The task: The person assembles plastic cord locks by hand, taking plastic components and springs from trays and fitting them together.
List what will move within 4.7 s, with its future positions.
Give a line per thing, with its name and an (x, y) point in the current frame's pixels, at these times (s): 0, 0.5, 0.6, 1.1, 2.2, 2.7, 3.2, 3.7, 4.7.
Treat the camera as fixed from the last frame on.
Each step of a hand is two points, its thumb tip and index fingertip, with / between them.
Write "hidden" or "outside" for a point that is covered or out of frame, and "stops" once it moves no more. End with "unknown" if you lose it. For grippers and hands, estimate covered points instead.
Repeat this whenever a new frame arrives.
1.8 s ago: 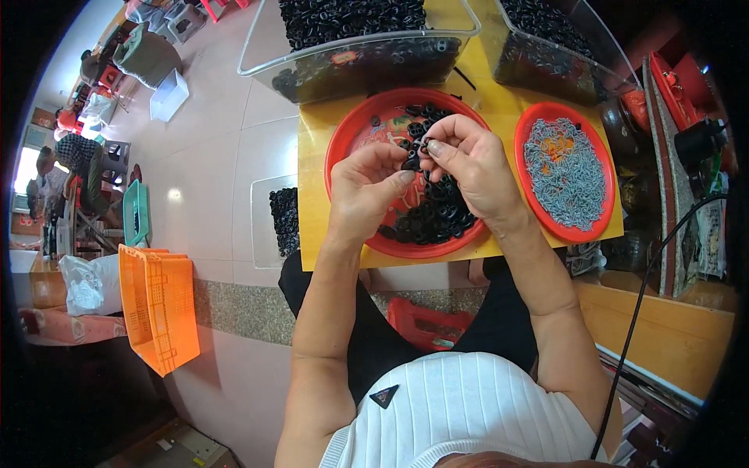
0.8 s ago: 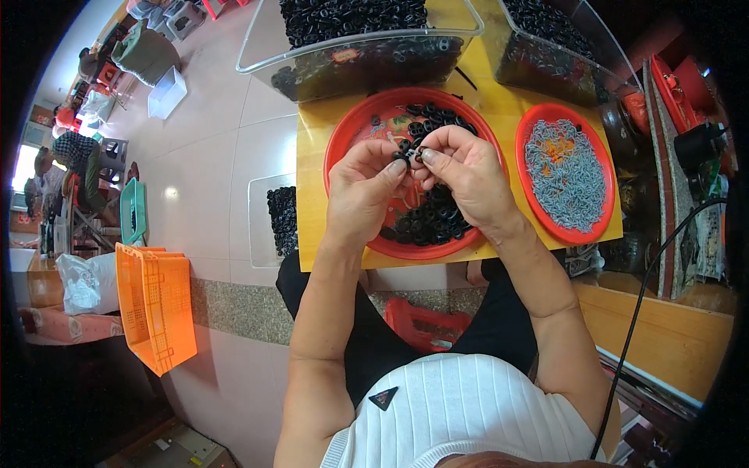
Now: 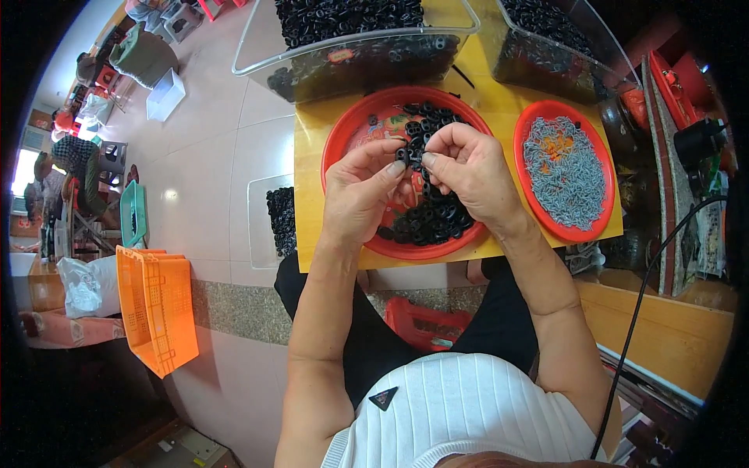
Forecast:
left hand: (399, 165)/(400, 143) (404, 170)/(404, 148) (408, 169)/(409, 149) (409, 175)/(409, 150) (412, 176)/(410, 151) (366, 152)/(352, 125) (336, 158)/(335, 148) (341, 172)/(347, 162) (372, 204)/(361, 203)
right hand: (426, 157)/(428, 153) (424, 160)/(427, 156) (425, 161)/(427, 158) (425, 161)/(422, 159) (431, 154)/(422, 158) (533, 53)/(521, 52) (421, 167)/(425, 163) (423, 167)/(422, 163) (411, 174)/(411, 161)

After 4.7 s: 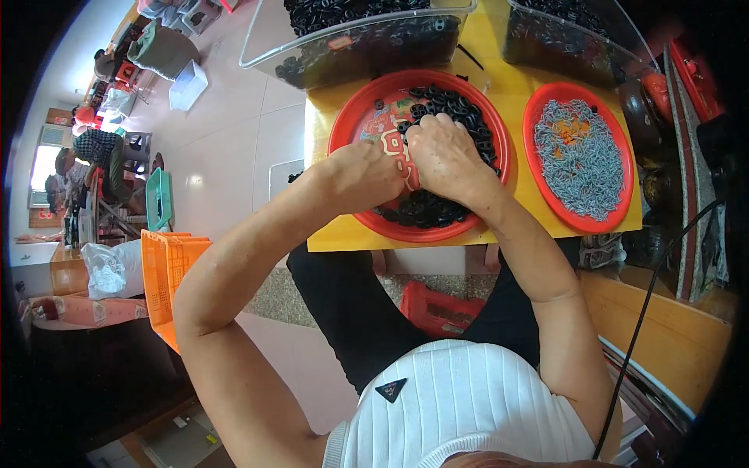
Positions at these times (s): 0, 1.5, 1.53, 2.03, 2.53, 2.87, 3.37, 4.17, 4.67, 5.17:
small black cord lock plunger: hidden (400, 136) (399, 138) (399, 143) (401, 151) (402, 148) (413, 135) (417, 130) (411, 134) (403, 135)
left hand: (379, 185)/(369, 184) (377, 141)/(382, 131) (379, 141)/(383, 132) (387, 145)/(392, 137) (394, 154)/(394, 150) (398, 151)/(401, 150) (373, 192)/(372, 183) (396, 183)/(400, 173) (389, 158)/(393, 143) (404, 160)/(398, 141)
right hand: (419, 157)/(419, 144) (406, 141)/(405, 136) (405, 140)/(404, 136) (406, 142)/(404, 141) (408, 150)/(409, 150) (408, 148)/(409, 151) (418, 134)/(419, 137) (423, 128)/(421, 130) (417, 131)/(415, 132) (412, 131)/(409, 132)

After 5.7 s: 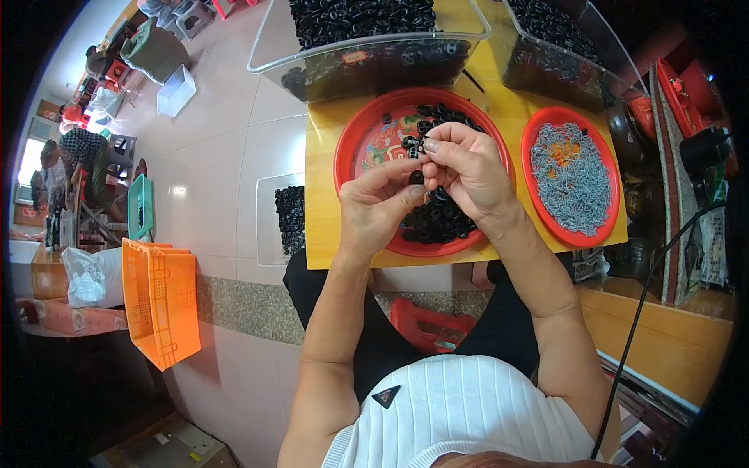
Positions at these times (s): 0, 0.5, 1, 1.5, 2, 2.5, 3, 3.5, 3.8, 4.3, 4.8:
small black cord lock plunger: (423, 145) (423, 160) (420, 167) (420, 167) (420, 166) (419, 169) (419, 172) (421, 171) (418, 174) hidden hidden
black plastic cord lock body: (417, 178) (396, 170) (401, 174) (401, 173) (399, 175) (404, 174) (409, 175) (410, 173) (410, 175) (413, 179) (420, 190)
left hand: (421, 187)/(419, 161) (401, 185)/(395, 157) (407, 189)/(397, 160) (408, 188)/(398, 160) (398, 186)/(395, 160) (407, 188)/(399, 161) (414, 189)/(407, 163) (414, 187)/(407, 161) unknown
right hand: (435, 140)/(428, 140) (429, 159)/(428, 161) (424, 166)/(426, 168) (424, 165)/(425, 168) (427, 168)/(428, 168) (423, 171)/(427, 171) (423, 168)/(426, 172) (425, 170)/(425, 172) (423, 171)/(425, 171) (425, 175)/(425, 173) (428, 189)/(430, 186)

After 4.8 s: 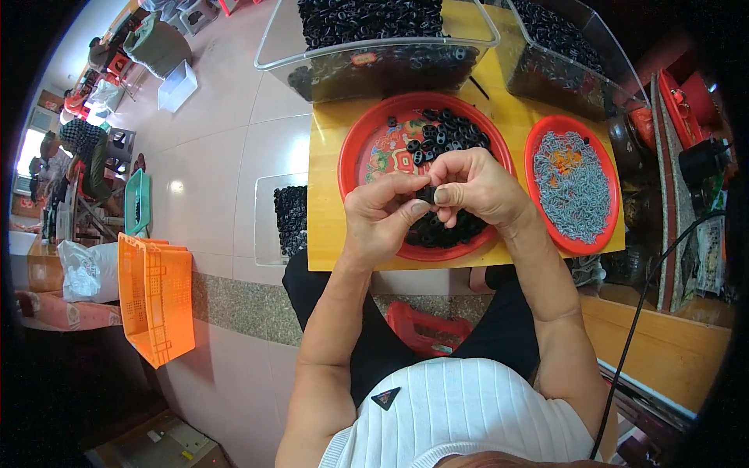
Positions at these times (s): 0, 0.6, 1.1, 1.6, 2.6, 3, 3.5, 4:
black plastic cord lock body: (426, 194) (419, 178) (423, 179) hidden hidden hidden hidden hidden
left hand: (427, 204)/(426, 179) (419, 189)/(415, 163) (423, 190)/(418, 162) (359, 156)/(348, 139) (347, 157)/(340, 143) (374, 163)/(370, 160) (384, 153)/(378, 151) (368, 151)/(373, 139)
right hand: (434, 194)/(436, 191) (436, 176)/(432, 177) (436, 174)/(430, 179) (558, 63)/(545, 63) (387, 218)/(384, 210) (389, 224)/(389, 219) (391, 222)/(386, 213) (392, 218)/(387, 210)

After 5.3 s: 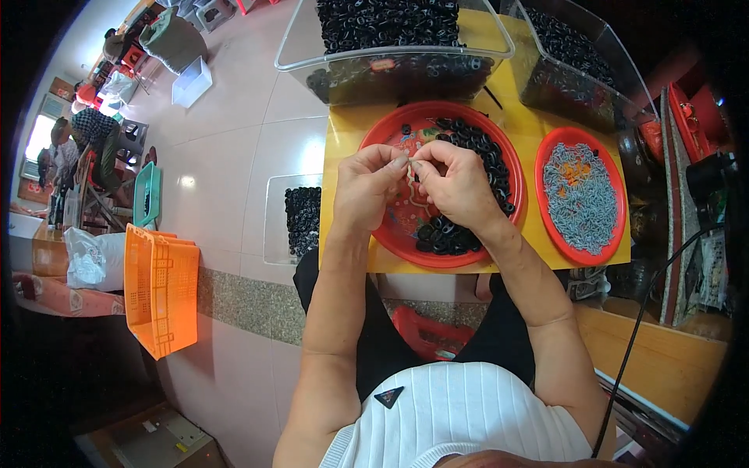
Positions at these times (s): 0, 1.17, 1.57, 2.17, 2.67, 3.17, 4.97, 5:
small black cord lock plunger: (413, 165) (422, 162) (428, 154) (426, 156) (427, 156) (428, 161) (441, 152) (441, 152)
left hand: (403, 157)/(404, 160) (410, 160)/(411, 157) (409, 160)/(408, 146) (411, 161)/(406, 145) (411, 159)/(405, 144) (417, 163)/(410, 151) (428, 165)/(430, 148) (430, 168)/(433, 149)
right hand: (417, 161)/(413, 165) (432, 162)/(427, 157) (436, 161)/(431, 157) (433, 165)/(430, 159) (433, 165)/(432, 158) (433, 167)/(432, 163) (449, 148)/(443, 145) (449, 148)/(442, 145)

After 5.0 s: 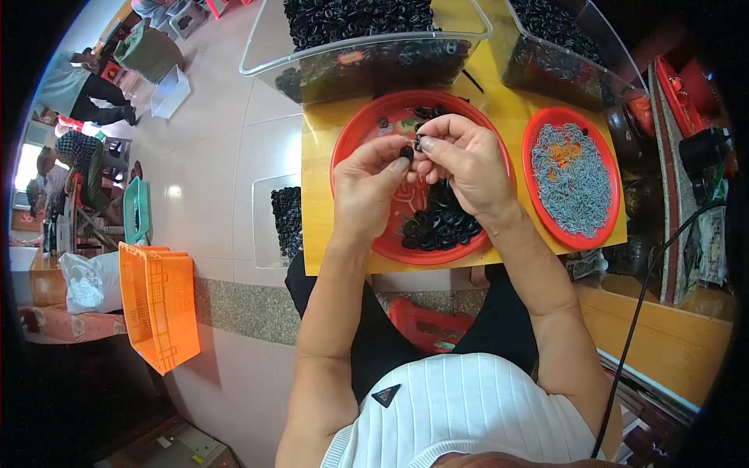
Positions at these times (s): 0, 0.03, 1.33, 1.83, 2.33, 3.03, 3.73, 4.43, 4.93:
black plastic cord lock body: (406, 153) (409, 157) (402, 160) (408, 162) (409, 162) (411, 162) (414, 170) (408, 163) (410, 164)
left hand: (406, 158)/(407, 140) (409, 161)/(410, 142) (406, 172)/(404, 147) (412, 174)/(409, 148) (412, 174)/(409, 146) (415, 174)/(411, 148) (415, 182)/(411, 156) (409, 177)/(407, 150) (410, 178)/(407, 151)
right hand: (426, 139)/(420, 136) (426, 139)/(419, 136) (426, 153)/(424, 154) (425, 157)/(422, 155) (423, 156)/(421, 156) (423, 156)/(421, 157) (425, 169)/(421, 161) (430, 160)/(422, 155) (425, 156)/(416, 157)

